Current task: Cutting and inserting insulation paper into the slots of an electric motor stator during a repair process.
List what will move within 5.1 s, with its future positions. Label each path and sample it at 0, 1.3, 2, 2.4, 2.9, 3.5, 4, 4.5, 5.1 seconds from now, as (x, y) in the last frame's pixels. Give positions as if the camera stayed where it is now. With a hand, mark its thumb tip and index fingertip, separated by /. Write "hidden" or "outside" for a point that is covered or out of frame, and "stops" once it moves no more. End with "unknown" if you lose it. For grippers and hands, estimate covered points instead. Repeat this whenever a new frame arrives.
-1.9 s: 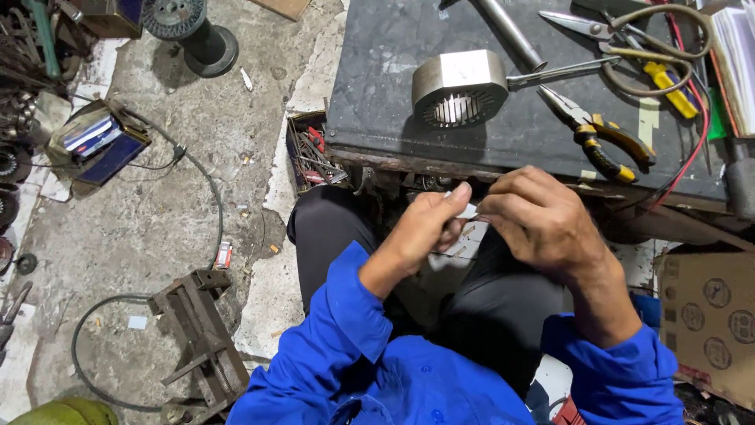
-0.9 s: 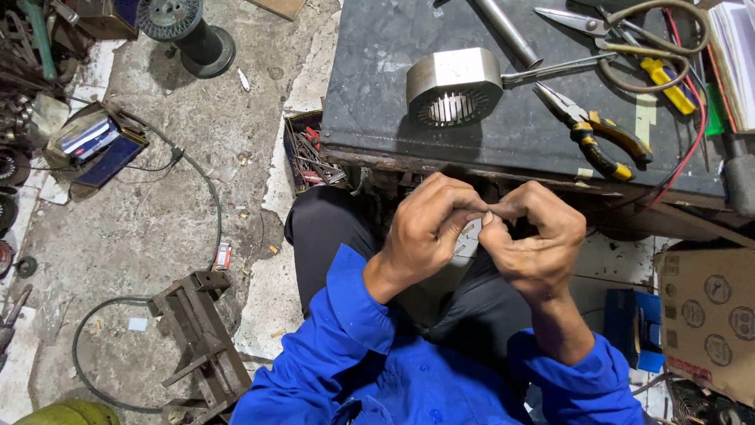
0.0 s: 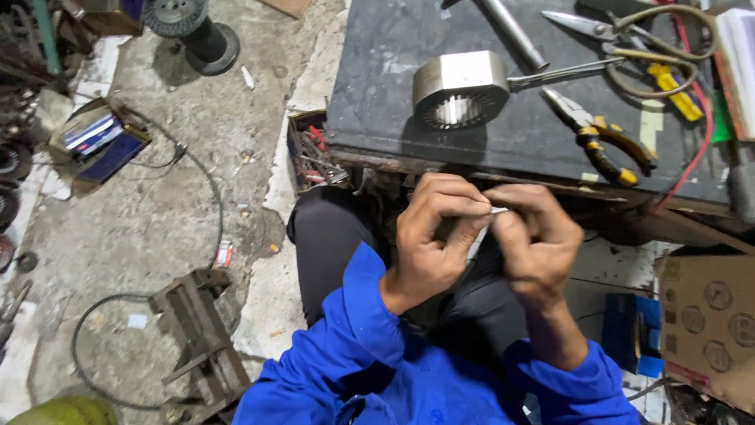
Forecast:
small white insulation paper piece: (497, 210) (471, 180) (466, 128) (483, 144) (478, 143) (472, 141) (469, 135) stops
left hand: (483, 215)/(484, 213) (468, 181)/(457, 164) (452, 84)/(439, 58) (453, 89)/(439, 61) (458, 102)/(441, 71) (459, 109)/(443, 77) (457, 111)/(444, 77) (458, 110)/(447, 76) (452, 106)/(453, 82)
right hand: (498, 210)/(493, 200) (472, 184)/(477, 170) (468, 133)/(472, 134) (471, 128)/(473, 133) (476, 128)/(478, 139) (462, 142)/(483, 140) (462, 148)/(472, 152) (462, 137)/(474, 151) (468, 138)/(476, 138)

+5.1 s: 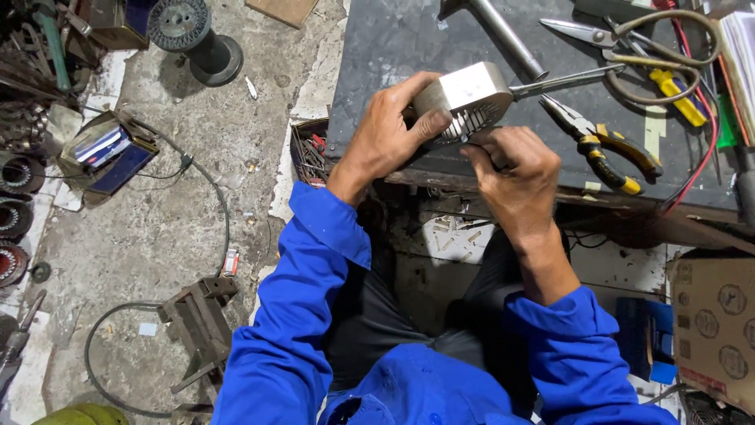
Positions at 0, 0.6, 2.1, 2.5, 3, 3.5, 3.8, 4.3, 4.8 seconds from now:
left hand: (447, 117)/(450, 91) (454, 110)/(447, 111) (441, 113)/(446, 111) (444, 112)/(452, 110) (431, 98)/(452, 111) (453, 114)/(429, 129) (465, 137)/(457, 67) (455, 131)/(446, 60) (571, 232)/(632, 248)
right hand: (466, 145)/(474, 145) (463, 145)/(463, 138) (473, 144)/(472, 143) (472, 145)/(469, 142) (471, 146)/(472, 139) (467, 144)/(464, 139) (472, 150)/(470, 145) (522, 166)/(523, 144) (386, 252)/(401, 208)

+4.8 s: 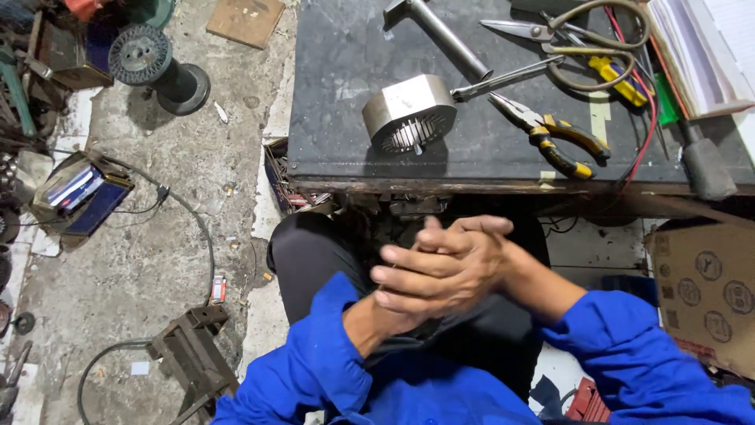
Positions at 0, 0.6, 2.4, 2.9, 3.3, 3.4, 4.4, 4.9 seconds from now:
red-handled blade tool: hidden hidden hidden hidden (662, 207) (589, 245) (457, 239) (540, 156)
left hand: (516, 228)/(568, 238) (419, 134)/(364, 71) (400, 128)/(390, 85) (405, 129)/(393, 85) (397, 136)/(391, 100) (390, 136)/(390, 104) (404, 148)/(389, 107) (390, 143)/(391, 108)
right hand: (355, 264)/(364, 220) (537, 149)/(544, 126) unknown

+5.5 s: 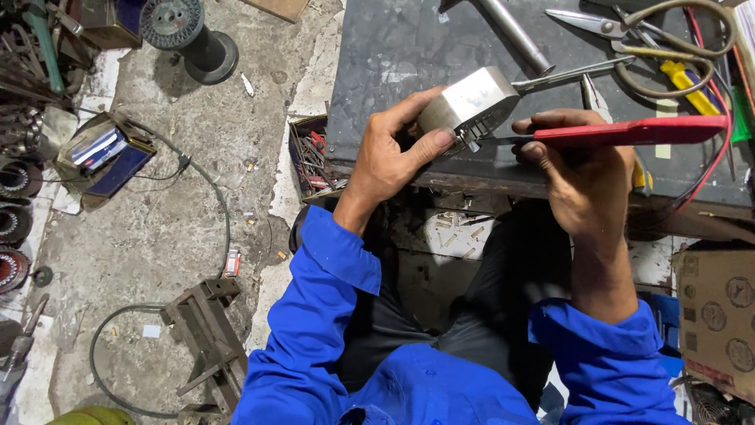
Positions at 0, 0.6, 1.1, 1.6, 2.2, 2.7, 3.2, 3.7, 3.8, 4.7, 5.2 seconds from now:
small white insulation paper piece: (473, 146) (473, 146) (473, 146) (473, 146) (473, 146) (473, 146) (473, 146) (473, 146) (473, 146) (470, 146) (446, 112)
red-handled blade tool: (613, 133) (632, 173) (544, 227) (524, 211) (629, 179) (607, 159) (663, 121) (573, 62) (571, 74) stops
left hand: (451, 134)/(453, 95) (453, 134)/(453, 101) (455, 135)/(452, 101) (454, 134)/(453, 100) (452, 134)/(451, 106) (452, 134)/(452, 109) (453, 133)/(453, 108) (452, 134)/(452, 113) (449, 131)/(452, 112) (461, 117)/(471, 102) (431, 111)/(456, 105)
right hand: (525, 142)/(541, 121) (558, 157)/(580, 147) (493, 169)/(505, 176) (483, 158)/(487, 163) (543, 150)/(571, 139) (518, 157)/(523, 142) (609, 105)/(611, 100) (579, 77)/(609, 69) (552, 106)/(566, 103) (470, 143)/(489, 145) (473, 142)/(526, 65)

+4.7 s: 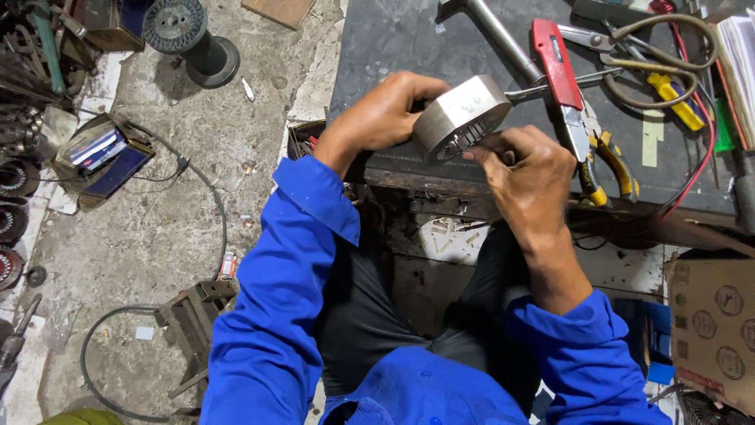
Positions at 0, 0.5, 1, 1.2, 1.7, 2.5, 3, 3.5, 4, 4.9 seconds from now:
small white insulation paper piece: (465, 151) (442, 118) (419, 83) (407, 66) (420, 201) (456, 222) (427, 212) (419, 208) (427, 221) (427, 223)
large metal scissors: (624, 48) (624, 48) (624, 48) (624, 48) (624, 48) (624, 48) (618, 42) (551, 153) (474, 281) (463, 273)
left hand: (457, 123)/(466, 109) (428, 117)/(452, 112) (431, 123)/(451, 102) (386, 75)/(383, 71) (409, 217)/(400, 202) (444, 220)/(443, 218) (424, 210)/(421, 199) (415, 204)/(420, 183) (437, 219)/(434, 195) (439, 221)/(438, 198)
right hand: (465, 148)/(484, 151) (468, 147)/(519, 74) (473, 152)/(512, 77) (469, 150)/(513, 79) (499, 176)/(494, 155) (572, 178)/(547, 190) (645, 75)/(658, 47) (689, 127)/(713, 110) (462, 301)/(457, 306) (448, 294)/(453, 309)

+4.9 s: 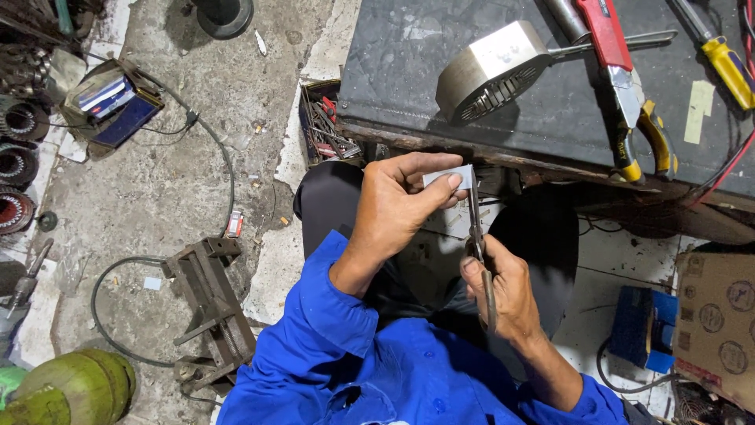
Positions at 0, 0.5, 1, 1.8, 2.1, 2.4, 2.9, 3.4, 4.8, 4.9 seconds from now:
small white insulation paper piece: (449, 177) (449, 177) (448, 178) (449, 184) (447, 182) (447, 183) (446, 185) (446, 185) (463, 193) (471, 193)
large metal scissors: (478, 238) (476, 239) (474, 238) (534, 218) (534, 216) (486, 240) (476, 241) (476, 242) (709, 89) (709, 89)
left hand: (461, 178)/(462, 155) (456, 180)/(457, 157) (456, 180)/(457, 158) (461, 189)/(462, 161) (450, 188)/(444, 156) (451, 188)/(448, 163) (455, 190)/(452, 165) (455, 191)/(453, 168) (467, 193)/(469, 177) (476, 192)/(478, 178)
right hand: (462, 258)/(464, 274) (460, 257)/(465, 277) (459, 258)/(469, 276) (503, 225)/(524, 235) (507, 227)/(513, 243) (474, 254)/(462, 261) (463, 259)/(464, 273) (460, 257)/(462, 274) (702, 106)/(707, 93) (562, 171)/(555, 157)

